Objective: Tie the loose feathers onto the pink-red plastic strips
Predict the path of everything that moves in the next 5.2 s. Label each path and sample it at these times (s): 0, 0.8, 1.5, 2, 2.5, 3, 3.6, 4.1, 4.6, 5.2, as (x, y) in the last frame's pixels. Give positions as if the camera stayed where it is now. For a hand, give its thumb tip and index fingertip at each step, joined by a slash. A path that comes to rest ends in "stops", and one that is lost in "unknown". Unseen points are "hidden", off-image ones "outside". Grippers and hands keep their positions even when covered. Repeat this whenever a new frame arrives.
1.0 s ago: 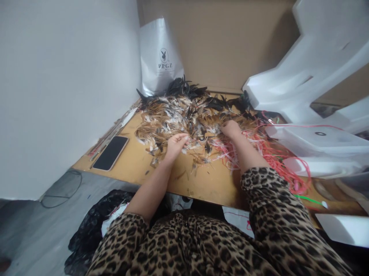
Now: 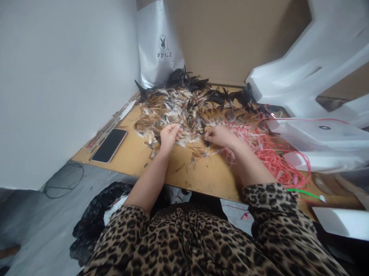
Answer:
left hand: (179, 126)/(180, 126) (175, 124)/(176, 125) (184, 129)/(185, 131) (183, 129)/(182, 134) (183, 130)/(183, 133) (185, 131)/(186, 134) (184, 131)/(184, 132) (183, 131)/(184, 132) (180, 128)/(181, 129) (181, 128)/(182, 129)
right hand: (207, 137)/(207, 138) (188, 132)/(189, 134) (186, 130)/(187, 133) (184, 133)/(185, 135) (183, 134)/(183, 136) (183, 134)/(185, 138) (183, 135)/(187, 137) (184, 134)/(186, 135) (190, 146)/(190, 147) (195, 134)/(195, 135)

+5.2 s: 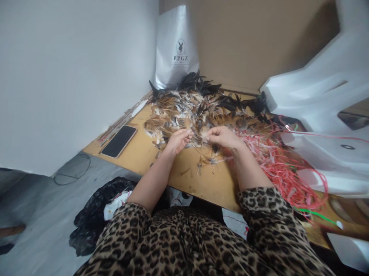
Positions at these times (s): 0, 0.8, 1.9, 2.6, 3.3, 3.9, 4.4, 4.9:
small bunch of brown and white feathers: (189, 127) (195, 130) (191, 127) (194, 128) (196, 129) (190, 127) (191, 128) (193, 127)
left hand: (191, 131)/(191, 132) (196, 137)/(197, 137) (193, 135)/(192, 134) (195, 136)/(195, 135) (198, 137)/(197, 136) (192, 132)/(191, 132) stops
right hand: (205, 139)/(205, 140) (204, 129)/(206, 132) (216, 122)/(219, 123) (197, 133)/(198, 133) (197, 133)/(197, 134) (199, 133)/(198, 133) (192, 141)/(189, 143) (192, 139)/(189, 139)

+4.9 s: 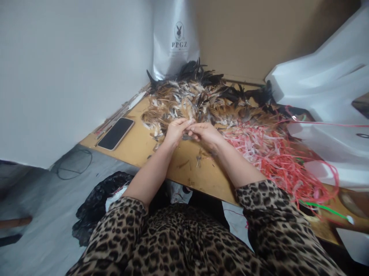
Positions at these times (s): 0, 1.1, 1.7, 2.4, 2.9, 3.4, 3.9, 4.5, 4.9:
small bunch of brown and white feathers: (191, 116) (194, 119) (183, 114) (180, 115) (191, 120) stops
left hand: (192, 121)/(193, 121) (197, 128)/(196, 128) (182, 119)/(182, 118) (181, 119)/(181, 117) (191, 127)/(193, 125) (191, 125)/(191, 124) (191, 125)/(192, 124) (195, 128)/(194, 127) (194, 127)/(194, 127)
right hand: (190, 129)/(187, 129) (193, 123)/(195, 125) (192, 138)/(192, 138) (197, 125)/(198, 126) (194, 125)/(195, 125) stops

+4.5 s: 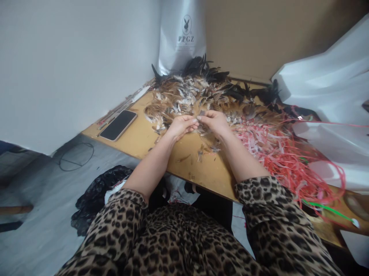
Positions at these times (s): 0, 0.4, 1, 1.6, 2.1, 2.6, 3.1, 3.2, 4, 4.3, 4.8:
small bunch of brown and white feathers: (197, 113) (197, 112) (183, 107) (186, 109) (194, 114) (195, 113) stops
left hand: (198, 121)/(198, 121) (197, 120)/(197, 121) (185, 111)/(185, 111) (187, 113)/(188, 113) (196, 121)/(197, 119) (196, 122)/(196, 120) (194, 120)/(195, 118) (194, 120)/(195, 118) (197, 121)/(197, 121) stops
right hand: (198, 117)/(201, 120) (198, 116)/(199, 119) (192, 128)/(190, 127) (199, 117)/(200, 117) (198, 115)/(199, 115) (198, 116)/(199, 115) (197, 117)/(198, 117) (197, 118)/(197, 118) stops

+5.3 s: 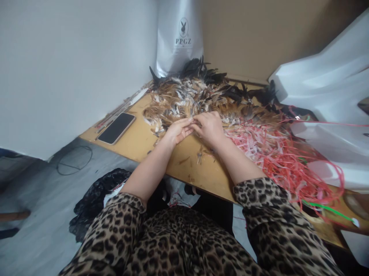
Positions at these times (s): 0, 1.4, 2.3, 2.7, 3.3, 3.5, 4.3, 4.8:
left hand: (192, 121)/(194, 119) (186, 116)/(187, 115) (195, 121)/(194, 123) (195, 120)/(193, 123) (195, 122)/(195, 123) (197, 123)/(197, 123) (198, 124)/(199, 125) (195, 122)/(196, 122)
right hand: (193, 124)/(194, 121) (208, 123)/(210, 124) (197, 119)/(199, 122) (198, 118)/(199, 122) (197, 118)/(199, 122) (197, 118)/(200, 122) (197, 118)/(198, 120) (193, 125)/(192, 120)

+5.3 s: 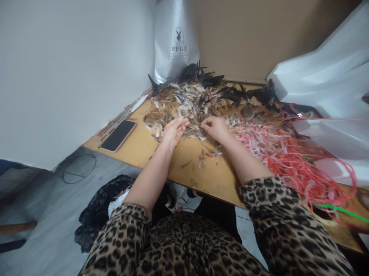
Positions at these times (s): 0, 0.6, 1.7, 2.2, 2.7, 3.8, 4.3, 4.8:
small bunch of brown and white feathers: (183, 117) (184, 116) (193, 118) (193, 118) (193, 119) (178, 113) (183, 115) (194, 119)
left hand: (182, 118)/(183, 118) (183, 119)/(184, 119) (194, 126)/(195, 125) (196, 126)/(197, 127) (195, 126)/(195, 127) (180, 117)/(181, 117) (182, 119)/(183, 118) (192, 126)/(193, 125)
right hand: (203, 125)/(201, 126) (199, 127)/(200, 128) (200, 122)/(198, 121) (196, 122)/(198, 124) (195, 121)/(197, 123) (196, 115)/(198, 117) (200, 116)/(203, 116) (198, 114)/(200, 115)

